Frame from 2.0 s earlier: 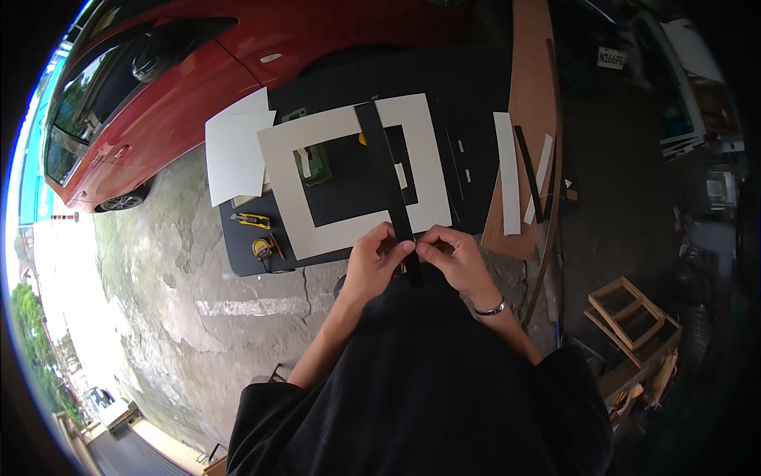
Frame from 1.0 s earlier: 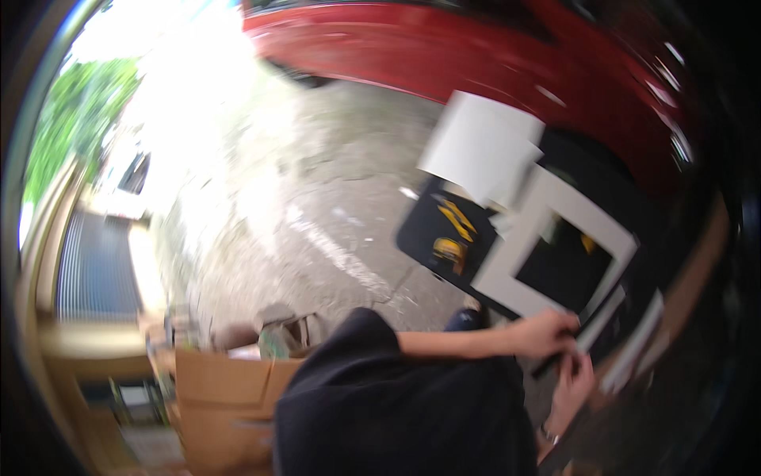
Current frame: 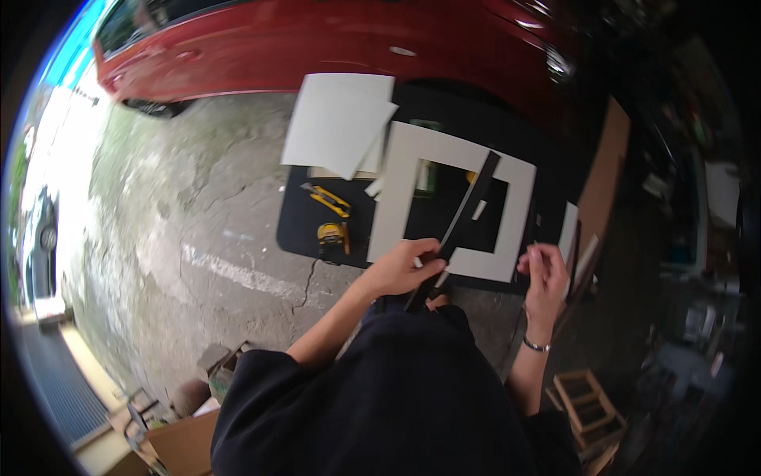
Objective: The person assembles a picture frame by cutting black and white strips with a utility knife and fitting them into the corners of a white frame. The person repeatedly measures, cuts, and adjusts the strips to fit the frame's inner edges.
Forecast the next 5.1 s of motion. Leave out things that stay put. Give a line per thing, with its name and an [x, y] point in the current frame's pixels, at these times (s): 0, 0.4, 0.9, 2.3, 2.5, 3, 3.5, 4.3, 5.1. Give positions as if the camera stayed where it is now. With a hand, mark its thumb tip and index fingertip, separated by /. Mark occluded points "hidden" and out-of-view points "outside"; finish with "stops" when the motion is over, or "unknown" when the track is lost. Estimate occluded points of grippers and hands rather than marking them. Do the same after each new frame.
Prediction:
white mat board frame: [455, 206] [455, 206] [455, 206] [455, 206] [455, 206] [465, 178] [484, 209] [477, 234] [491, 234]
black strip with tape tabs: [454, 228] [516, 268] [568, 246] [453, 244] [385, 274] [378, 255] [516, 213] [526, 240] [528, 244]
left hand: [444, 264]/[436, 262] [495, 288]/[483, 284] [523, 271]/[519, 242] [433, 233]/[431, 228] [356, 275]/[353, 269] [343, 254]/[343, 241] [517, 203]/[512, 204] [530, 231]/[526, 232] [529, 237]/[527, 238]
right hand: [535, 253]/[532, 252] [556, 237]/[551, 230] [601, 236]/[597, 230] [518, 182]/[517, 165] [482, 159]/[484, 137] [530, 145]/[533, 151] [563, 234]/[556, 235] [540, 262]/[534, 260] [544, 263]/[540, 263]

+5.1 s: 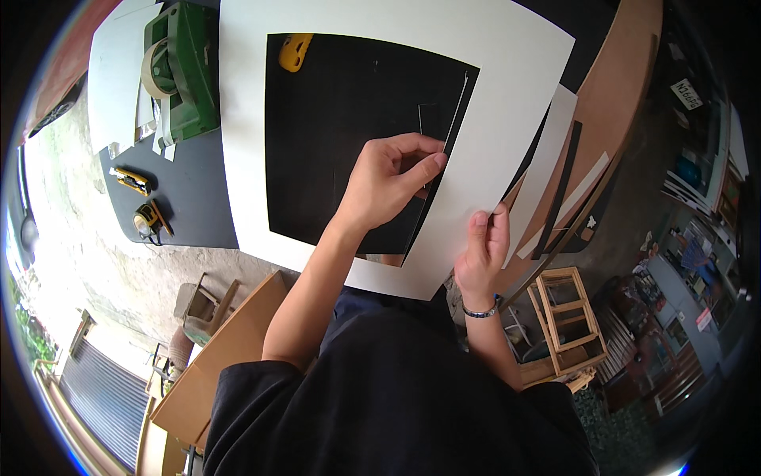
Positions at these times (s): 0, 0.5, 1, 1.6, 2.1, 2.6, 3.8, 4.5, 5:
white mat board frame: [366, 145] [369, 142] [349, 145] [347, 137] [347, 137] [347, 137] [350, 140] [358, 157] [370, 158]
black strip with tape tabs: [440, 170] [400, 161] [357, 142] [429, 179] [420, 185] [404, 173] [331, 121] [427, 183] [438, 191]
left hand: [442, 157]/[443, 154] [406, 140]/[403, 137] [343, 132]/[348, 128] [427, 160]/[424, 160] [415, 166]/[421, 167] [391, 146]/[397, 149] [316, 107]/[316, 108] [431, 163]/[431, 168] [450, 167]/[449, 172]
right hand: [482, 212]/[473, 206] [485, 206]/[476, 206] [458, 188]/[448, 187] [461, 180]/[450, 163] [466, 165]/[439, 169] [467, 160]/[432, 170] [478, 142]/[483, 149] [504, 189]/[502, 166] [508, 187]/[502, 170]

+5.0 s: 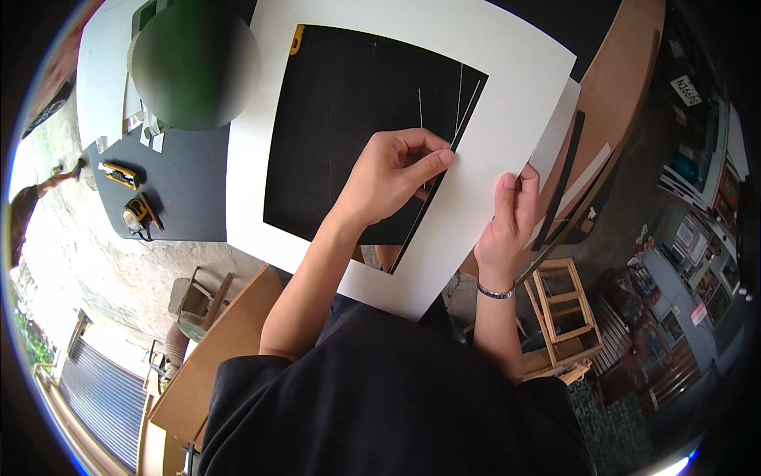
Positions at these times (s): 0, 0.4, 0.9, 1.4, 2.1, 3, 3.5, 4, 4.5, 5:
right hand: [512, 176]/[506, 158] [509, 170]/[501, 153] [501, 163]/[492, 146] [511, 116]/[501, 106] [512, 113]/[501, 109] [512, 111]/[502, 105] stops

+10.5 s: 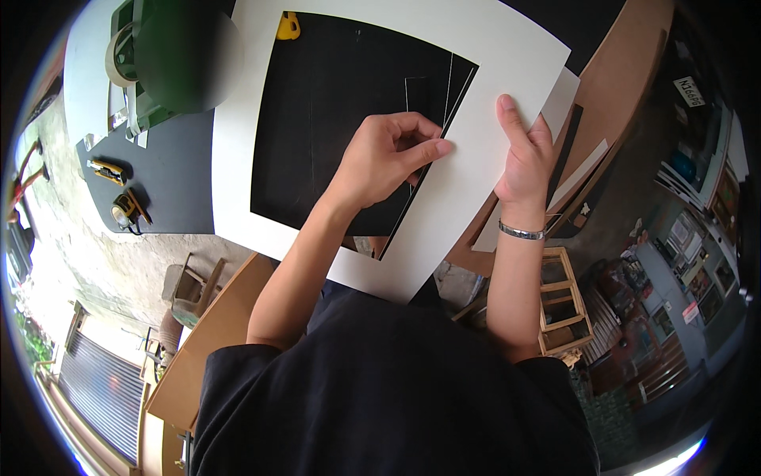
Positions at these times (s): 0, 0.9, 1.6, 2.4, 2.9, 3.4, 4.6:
white mat board frame: [357, 131] [343, 138] [339, 145] [336, 137] [331, 142] [323, 149] hidden
black strip with tape tabs: [429, 164] [414, 167] [404, 167] [375, 165] [369, 169] [387, 171] hidden
black strip with tape tabs: [416, 109] [397, 111] [402, 93] [462, 130] [474, 106] [486, 136] [469, 82]
left hand: [449, 144]/[440, 147] [436, 140]/[429, 145] [418, 146]/[414, 147] [386, 143]/[381, 149] [379, 147]/[376, 152] [400, 151]/[398, 155] unknown
right hand: [509, 97]/[495, 89] [476, 181]/[421, 153] [448, 163]/[459, 148] [466, 177]/[489, 168] [487, 155]/[505, 155] [456, 192]/[467, 185] [549, 102]/[525, 89]

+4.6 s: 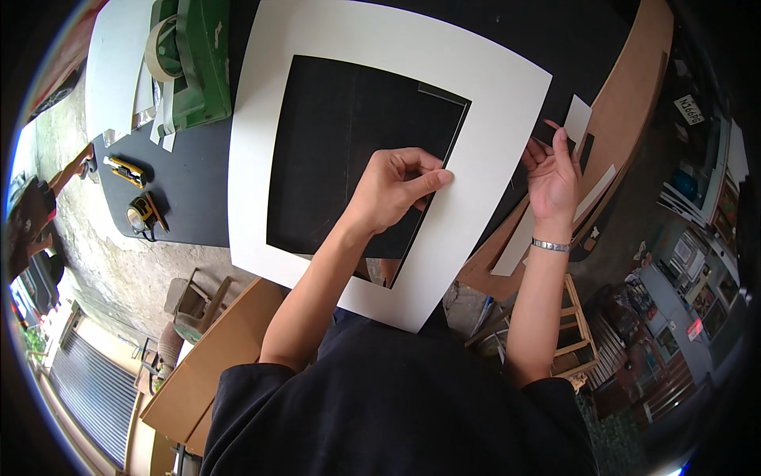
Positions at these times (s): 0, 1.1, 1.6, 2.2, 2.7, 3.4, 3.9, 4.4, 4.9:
black strip with tape tabs: [497, 113] [495, 112] hidden hidden [495, 111] [495, 111] [495, 110] [495, 109] [537, 128]

